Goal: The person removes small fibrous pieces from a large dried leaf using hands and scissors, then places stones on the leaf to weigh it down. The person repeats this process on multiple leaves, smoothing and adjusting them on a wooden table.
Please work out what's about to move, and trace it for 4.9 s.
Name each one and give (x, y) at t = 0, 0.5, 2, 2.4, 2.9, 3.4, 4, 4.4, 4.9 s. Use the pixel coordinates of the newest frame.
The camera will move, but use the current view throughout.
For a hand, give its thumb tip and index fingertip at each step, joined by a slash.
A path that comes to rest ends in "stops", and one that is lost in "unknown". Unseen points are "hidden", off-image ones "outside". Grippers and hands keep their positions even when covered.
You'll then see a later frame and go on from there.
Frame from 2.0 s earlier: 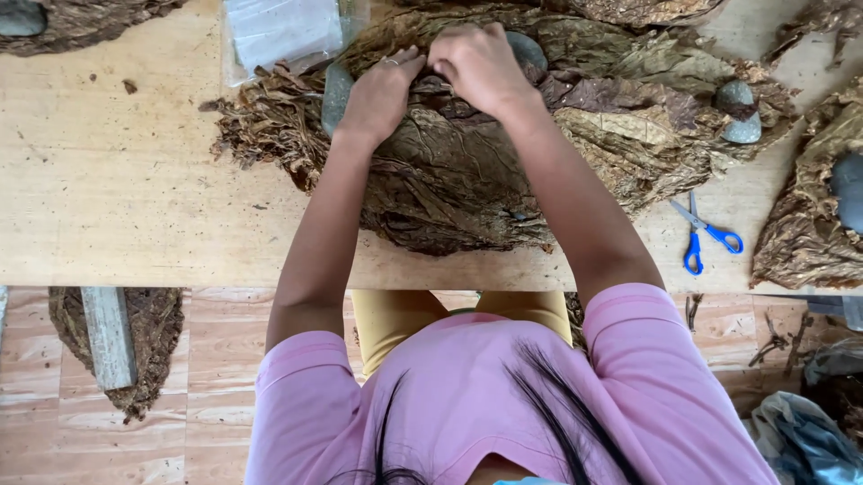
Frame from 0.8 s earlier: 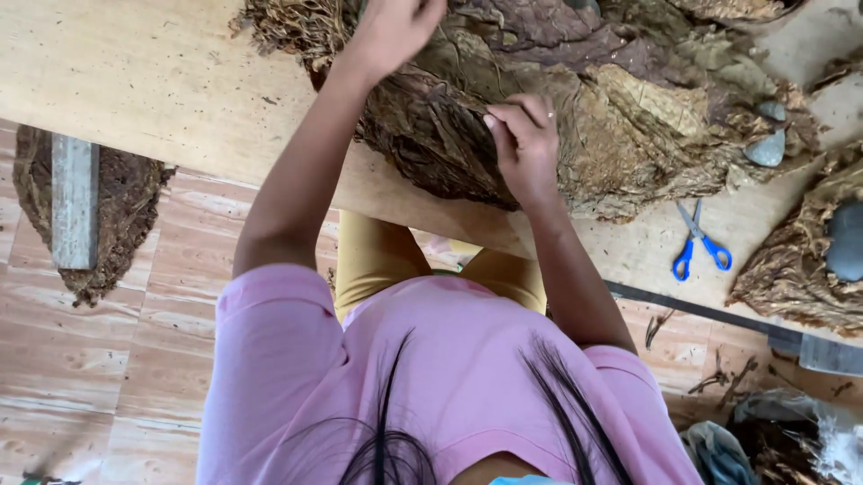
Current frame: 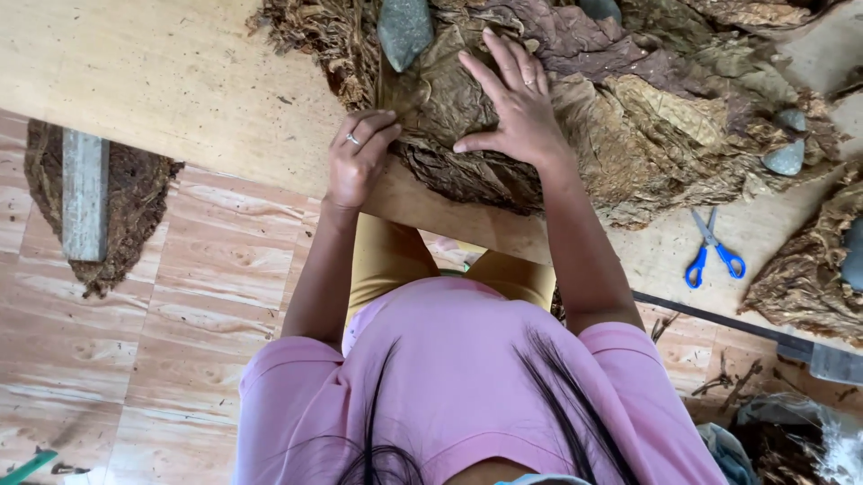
large dried tobacco leaf: (553, 81) (570, 87) (544, 143) (578, 128) (601, 116) (604, 110) (569, 132) (581, 95) (591, 82)
dark oval stone: hidden hidden hidden (570, 158) (570, 158) (553, 150) (621, 212) (562, 152) (561, 154)
left hand: (392, 133)/(395, 128) (379, 60)/(388, 56) unknown
right hand: (446, 147)/(460, 55) (459, 151)/(477, 57) (547, 180)/(563, 161) (589, 154)/(592, 144) (633, 161)/(647, 139) (534, 170)/(553, 132) (618, 243)/(639, 200) (544, 168)/(568, 138) (652, 81)/(655, 68)

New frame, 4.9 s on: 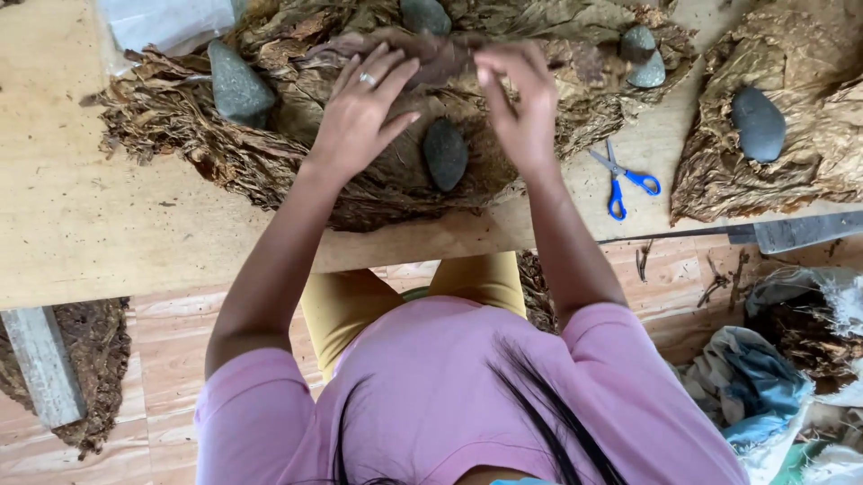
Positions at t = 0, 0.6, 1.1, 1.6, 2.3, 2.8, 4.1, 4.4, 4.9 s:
large dried tobacco leaf: (438, 81) (422, 81) (430, 76) (464, 32) (413, 94) (399, 119) (415, 107) (423, 108) (423, 108)
gray oval stone: (425, 15) (410, 2) outside (430, 56) (442, 72) (442, 72) (442, 72) (438, 53) outside
left hand: (413, 106)/(415, 69) (418, 56)/(407, 52) outside outside outside outside (416, 31)/outside (421, 36)/outside (422, 43)/outside
right hand: (482, 64)/(476, 52) (420, 22)/outside outside (439, 80)/(430, 26) outside outside outside (423, 65)/(421, 17) outside

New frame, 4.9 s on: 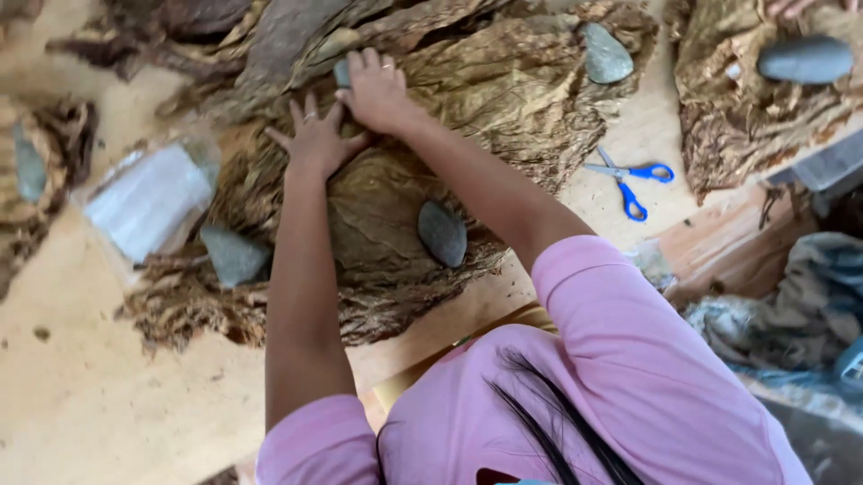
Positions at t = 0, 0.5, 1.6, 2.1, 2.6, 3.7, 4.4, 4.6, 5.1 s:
large dried tobacco leaf: (398, 182) (398, 182) (380, 167) (390, 179) (383, 171) (388, 170) (410, 156) stops
gray oval stone: (345, 73) (357, 97) stops
left hand: (373, 135)/(346, 97) (372, 131)/(329, 93) (497, 156)/(487, 107) (498, 159)/(488, 106) (499, 159)/(492, 103) (514, 161)/(514, 107) (575, 149)/(569, 71) (575, 157)/(573, 71) (576, 153)/(576, 79)
right hand: (338, 88)/(352, 49) (374, 132)/(373, 76) (446, 29)/outside (450, 63)/(457, 47) (452, 36)/(473, 35) (522, 55)/(520, 15) (574, 45)/(598, 39) (579, 29)/(592, 32) (505, 33)/(523, 30)

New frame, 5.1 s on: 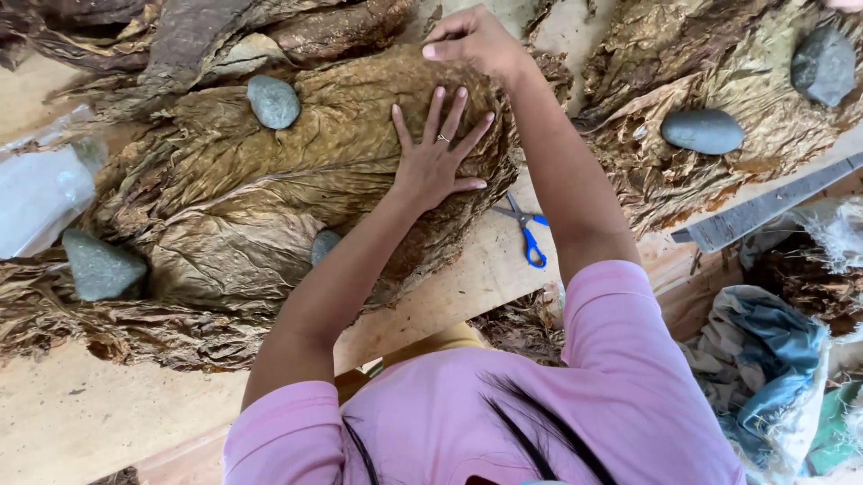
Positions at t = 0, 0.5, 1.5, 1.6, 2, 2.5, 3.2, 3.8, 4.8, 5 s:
large dried tobacco leaf: (324, 175) (322, 175) (319, 174) (320, 170) (322, 169) (324, 165) (309, 186) stops
pale teardrop-shaped stone: (528, 101) (528, 101) (528, 101) (528, 101) (528, 101) (528, 101) (526, 112) (515, 89) hidden hidden
left hand: (488, 184)/(490, 114) (491, 189)/(483, 108) (490, 195)/(487, 98) (491, 195)/(489, 97) (504, 134)/(505, 106) (507, 136)/(495, 85) (513, 145)/(491, 80) (526, 159)/(520, 112) (439, 254)/(449, 224) (379, 247)/(377, 230)

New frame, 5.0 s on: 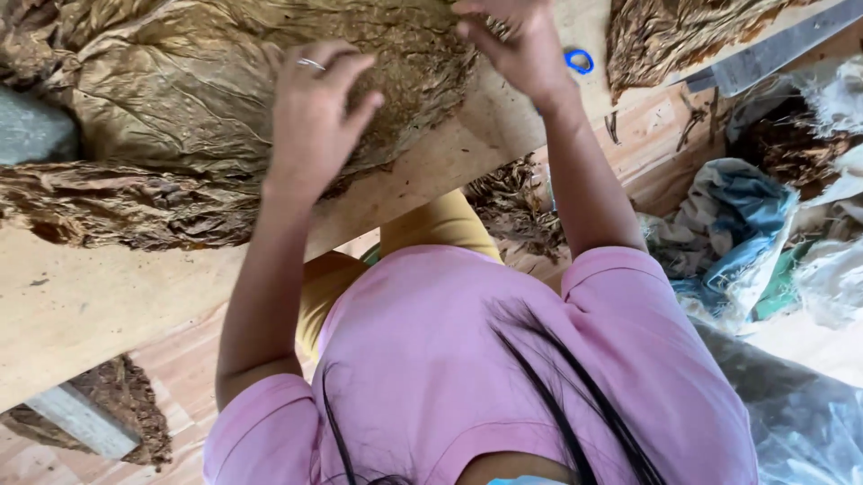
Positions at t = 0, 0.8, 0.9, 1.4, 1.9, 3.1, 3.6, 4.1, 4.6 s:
large dried tobacco leaf: (256, 61) (304, 36) (307, 37) (277, 4) stops
dark oval stone: (309, 108) (309, 108) (309, 108) (305, 90) (458, 57) (389, 43) (329, 92) (330, 100) (330, 100)
left hand: (375, 86)/(372, 60) (386, 142)/(394, 133) (383, 160)/(396, 136) (269, 154)/(219, 116) (407, 145)/(370, 88) (244, 198)/(245, 184) (288, 218)/(244, 173) (259, 138)/(173, 66) (173, 56)/outside
right hand: (453, 35)/(451, 20) (435, 101)/(417, 89) (433, 107)/(417, 87) (305, 136)/(284, 89) (487, 65)/(455, 19) (375, 73)/(377, 17) (315, 129)/(302, 71) (363, 10)/outside outside

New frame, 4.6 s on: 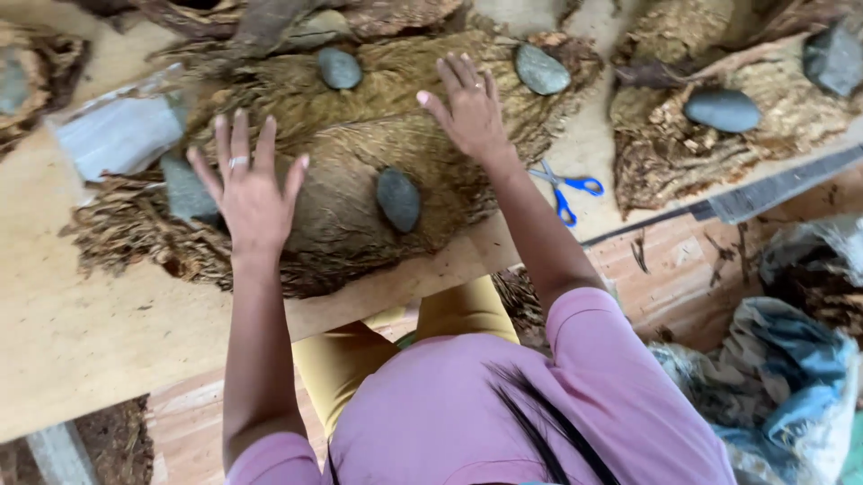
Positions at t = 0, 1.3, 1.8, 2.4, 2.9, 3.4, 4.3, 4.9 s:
folded gray-brown tobacco leaf: (276, 19) (276, 19) (276, 19) (276, 19) (276, 19) (276, 19) (276, 19) (294, 2)
left hand: (311, 156)/(270, 118) (286, 135)/(265, 108) (293, 139)/(266, 113) (289, 133)/(264, 110) (284, 133)/(262, 109) (290, 135)/(266, 112) (229, 43)/(224, 30) unknown
right hand: (427, 100)/(444, 61) (384, 82)/(398, 53) (353, 119)/(375, 71) (355, 121)/(377, 73) (357, 121)/(379, 73) (359, 124)/(380, 77) (356, 112)/(380, 66) unknown

